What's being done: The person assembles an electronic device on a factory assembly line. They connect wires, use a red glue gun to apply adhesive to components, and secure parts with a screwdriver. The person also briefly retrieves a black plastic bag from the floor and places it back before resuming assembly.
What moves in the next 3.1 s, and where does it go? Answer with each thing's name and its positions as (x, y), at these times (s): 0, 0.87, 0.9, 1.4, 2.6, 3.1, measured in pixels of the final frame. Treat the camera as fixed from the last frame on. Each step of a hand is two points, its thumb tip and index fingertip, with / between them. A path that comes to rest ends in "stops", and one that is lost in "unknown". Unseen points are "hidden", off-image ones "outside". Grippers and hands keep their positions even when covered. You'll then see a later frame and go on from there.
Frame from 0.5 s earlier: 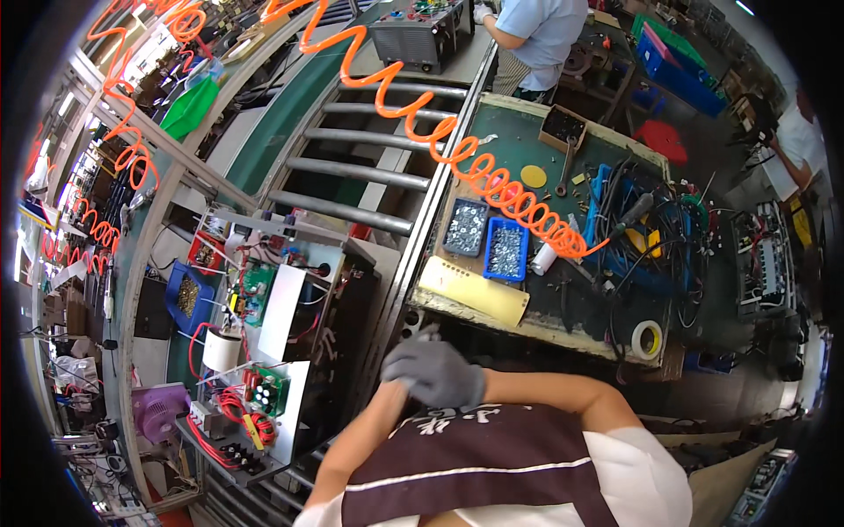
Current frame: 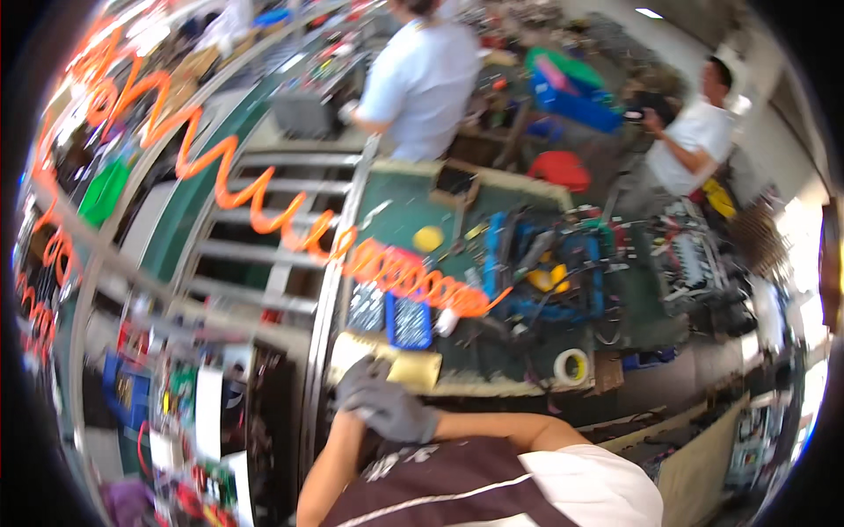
silver pneumatic screwdriver: hidden hidden hidden (41, 324) outside outside
left hand: (363, 358)/(372, 353) outside outside outside outside outside
right hand: (359, 409)/(348, 404) (236, 327)/(238, 321) (234, 322)/(238, 320) (78, 311)/(63, 294) (192, 479)/(161, 465) (213, 491)/(180, 488)

